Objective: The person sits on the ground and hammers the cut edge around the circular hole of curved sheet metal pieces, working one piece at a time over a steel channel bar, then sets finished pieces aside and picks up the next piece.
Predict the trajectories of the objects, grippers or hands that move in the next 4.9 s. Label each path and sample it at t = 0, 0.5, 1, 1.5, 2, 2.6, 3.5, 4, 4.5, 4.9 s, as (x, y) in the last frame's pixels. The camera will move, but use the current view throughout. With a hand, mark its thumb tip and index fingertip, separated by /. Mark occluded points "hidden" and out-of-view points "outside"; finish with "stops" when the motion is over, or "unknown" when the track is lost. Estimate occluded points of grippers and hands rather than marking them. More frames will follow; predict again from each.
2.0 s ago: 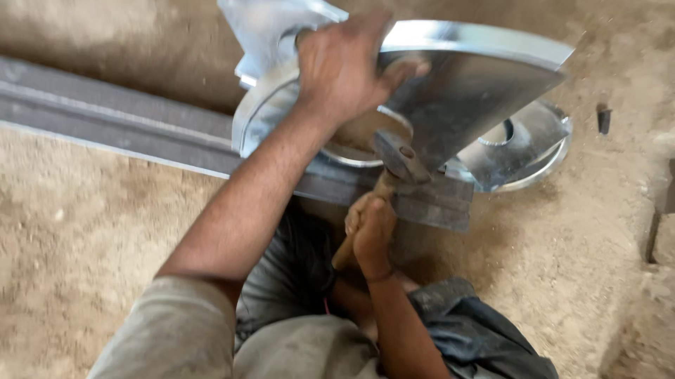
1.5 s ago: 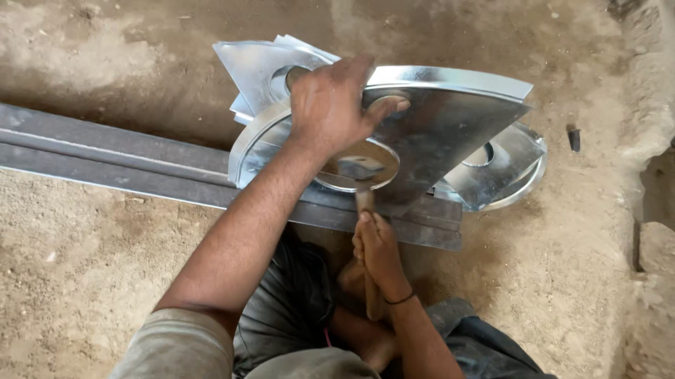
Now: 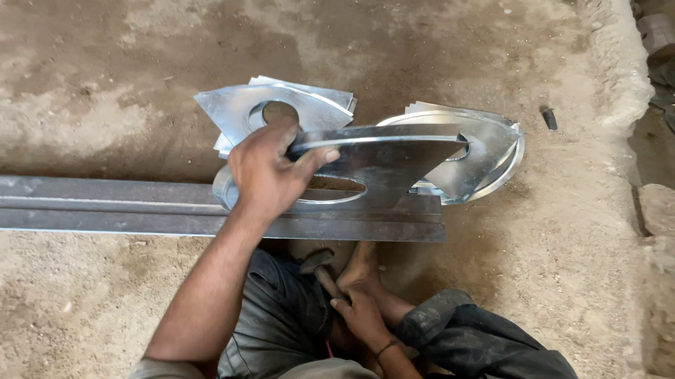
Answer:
wooden-handled hammer: (331, 286) (343, 311) (343, 311) (333, 302) (363, 267) (352, 248) (360, 231) (353, 234) (354, 231) (359, 232)
curved sheet metal piece with hole: (348, 172) (353, 171) (356, 211) (327, 194) (326, 189) (337, 182) (341, 177) (335, 175) (326, 177) (317, 176)
left hand: (321, 151)/(295, 141) (250, 178)/(243, 157) (370, 225)/(337, 173) (403, 156)/(366, 166) (417, 135)/(387, 155) (428, 114)/(403, 129) (411, 114)/(389, 130) (389, 112)/(365, 133) (375, 112)/(352, 142) (350, 108)/(329, 136)
right hand: (340, 290)/(347, 283) (432, 217)/(444, 198) (420, 221)/(422, 211) (346, 326)/(357, 313) (379, 292)/(381, 286) (400, 248)/(399, 247) (391, 249)/(390, 267) (387, 245)/(385, 255) (378, 248)/(380, 265) (382, 246)/(377, 266)

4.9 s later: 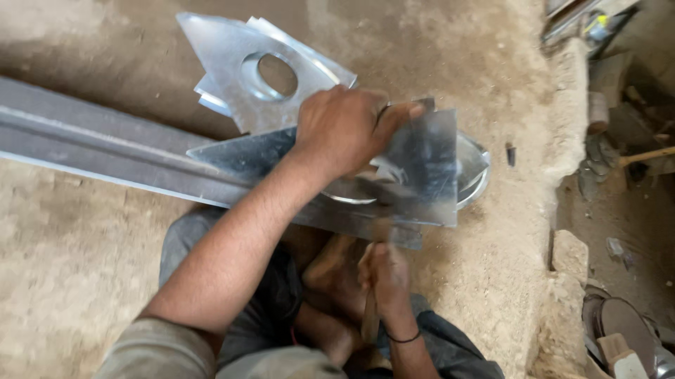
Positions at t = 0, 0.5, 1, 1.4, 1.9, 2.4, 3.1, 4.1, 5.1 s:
wooden-handled hammer: (381, 237) (380, 241) (358, 228) (364, 224) (323, 213) (328, 228) (373, 242) (377, 234) (366, 219)
curved sheet metal piece with hole: (353, 168) (348, 157) (349, 148) (338, 142) (330, 138) (358, 171) (421, 181) (403, 168) (383, 153)
left hand: (420, 110)/(375, 128) (376, 93)/(345, 112) (350, 79)/(324, 97) (319, 56)/(293, 87) (297, 41)/(278, 74) (338, 151)/(333, 134) (389, 159)/(358, 146) (353, 144)/(329, 129) (329, 124)/(305, 107)
right hand: (377, 248)/(365, 265) (379, 250)/(359, 257) (355, 240)/(338, 257) (355, 239)/(333, 248) (335, 228)/(316, 246) (314, 234)/(311, 239) (346, 241)/(344, 242) (356, 253)/(349, 258) (347, 232)/(331, 247)

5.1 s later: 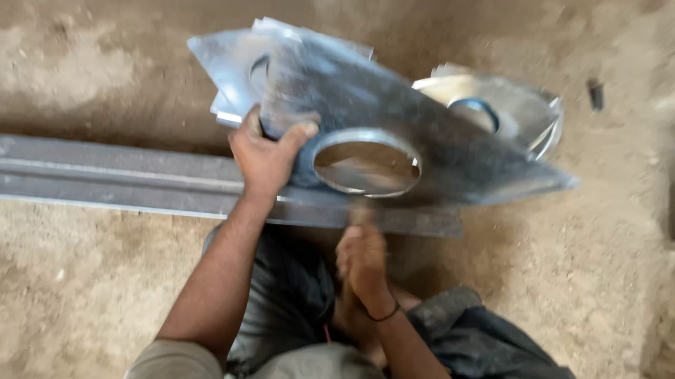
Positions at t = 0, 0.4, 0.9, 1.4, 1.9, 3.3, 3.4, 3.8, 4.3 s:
wooden-handled hammer: (361, 219) (345, 212) (380, 222) (359, 213) (362, 223) (377, 224) (402, 226) (401, 233) (391, 221)
curved sheet metal piece with hole: (380, 139) (372, 130) (370, 127) (372, 135) (375, 143) (381, 142) (380, 144) (378, 151) (387, 147)
left hand: (310, 121)/(283, 109) (304, 120)/(279, 106) (301, 116)/(272, 103) (308, 121)/(276, 108) (322, 126)/(283, 114) (340, 136)/(296, 118) (344, 136)/(299, 117) (351, 135)/(302, 123) (362, 140)/(310, 137)
right hand: (360, 230)/(348, 246) (346, 221)/(334, 238) (365, 229)/(350, 234) (358, 225)/(344, 241) (373, 230)/(358, 242) (373, 230)/(369, 249) (386, 229)/(376, 247) (398, 231)/(385, 247) (390, 233)/(386, 253)

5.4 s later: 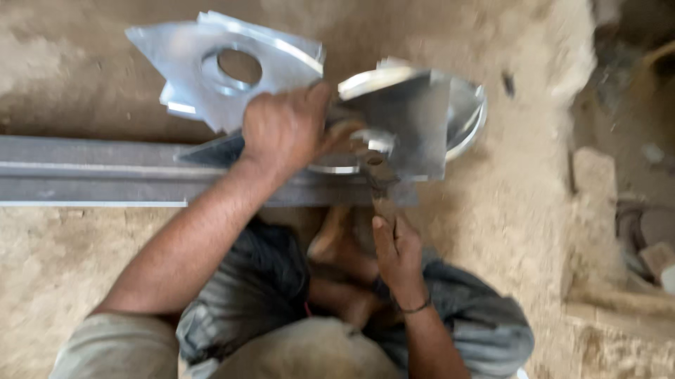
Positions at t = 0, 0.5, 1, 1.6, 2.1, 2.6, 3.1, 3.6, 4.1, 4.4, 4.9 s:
wooden-handled hammer: (384, 206) (366, 209) (360, 217) (387, 208) (388, 228) (391, 212) (380, 210) (374, 205) (389, 216) (385, 210) (346, 208)
curved sheet metal piece with hole: (353, 139) (363, 144) (370, 151) (397, 153) (398, 161) (393, 147) (377, 136) (374, 139) (370, 132) (367, 130) (355, 113)
left hand: (364, 128)/(321, 109) (373, 137)/(332, 117) (386, 144)/(347, 124) (394, 157)/(366, 133) (388, 153)/(370, 138) (378, 149)/(353, 125) (350, 141)/(321, 115) (331, 145)/(297, 122) (326, 146)/(287, 129) (320, 144)/(286, 127) (291, 118)/(267, 115)
right hand: (372, 213)/(375, 207) (355, 225)/(369, 229) (360, 232)/(371, 236) (381, 228)/(386, 238) (388, 227)/(388, 232) (389, 221)/(381, 239) (385, 214)/(374, 227) (377, 211)/(367, 230) (389, 217)/(373, 228) (385, 214)/(364, 228) (352, 205)/(334, 226)

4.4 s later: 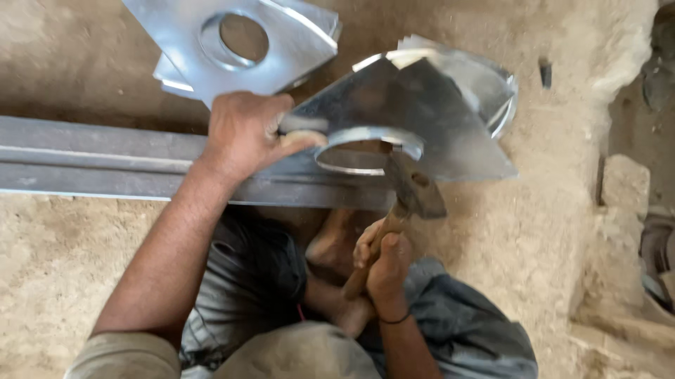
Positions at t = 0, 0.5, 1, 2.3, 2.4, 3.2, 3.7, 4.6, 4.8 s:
wooden-handled hammer: (393, 221) (351, 214) (358, 203) (352, 187) (329, 182) (339, 235) (322, 249) stops
curved sheet metal piece with hole: (382, 132) (375, 119) (354, 96) (379, 104) (383, 98) (391, 132) (363, 138) (305, 34) (288, 30)
left hand: (326, 145)/(289, 123) (294, 112)/(268, 107) (264, 99)/(253, 83) (261, 86)/(240, 77) (264, 88)/(242, 76) (265, 113)/(247, 103) (216, 134)/(203, 126) (187, 22)/(192, 35) (208, 39)/(185, 55)
right hand: (393, 228)/(369, 238) (357, 212)/(337, 231) (360, 205)/(330, 219) (351, 191)/(330, 210) (339, 190)/(324, 215) (332, 240)/(336, 253) (313, 266)/(325, 265) stops

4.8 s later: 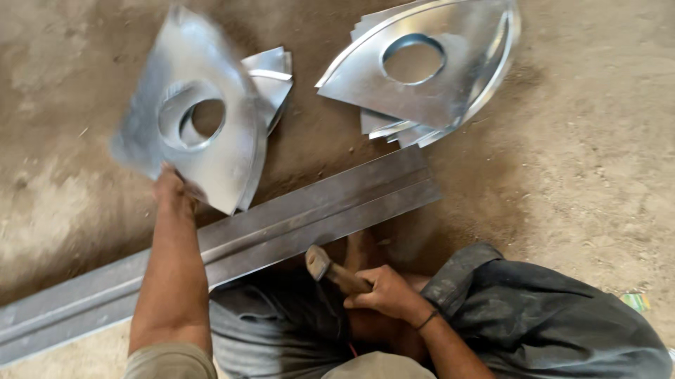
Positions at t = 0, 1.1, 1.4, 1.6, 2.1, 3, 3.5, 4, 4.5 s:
wooden-handled hammer: (348, 281) (354, 256) (355, 251) (358, 248) (384, 302) (362, 254) (364, 255) (420, 251) (458, 200)
curved sheet metal piece with hole: (193, 118) (181, 133) stops
curved sheet metal piece with hole: (411, 68) (445, 19) (350, 65) (336, 206) (322, 231) (257, 213) outside (169, 274) (81, 320)
left hand: (167, 149)/(164, 168) (363, 36)/(367, 54) (270, 109)/(270, 118) (296, 227)/(304, 206) (365, 264)/(359, 231) (144, 252)/(179, 254) (238, 243)/(112, 266) (221, 157)/(142, 160) (234, 143)/(157, 168)
right hand: (346, 305)/(356, 297) (343, 272)/(350, 279) (342, 264)/(349, 270) (344, 261)/(351, 265) (349, 262)/(353, 268) (347, 264)/(354, 263) (348, 267)/(358, 267) (394, 260)/(404, 268) (419, 197)/(427, 204)

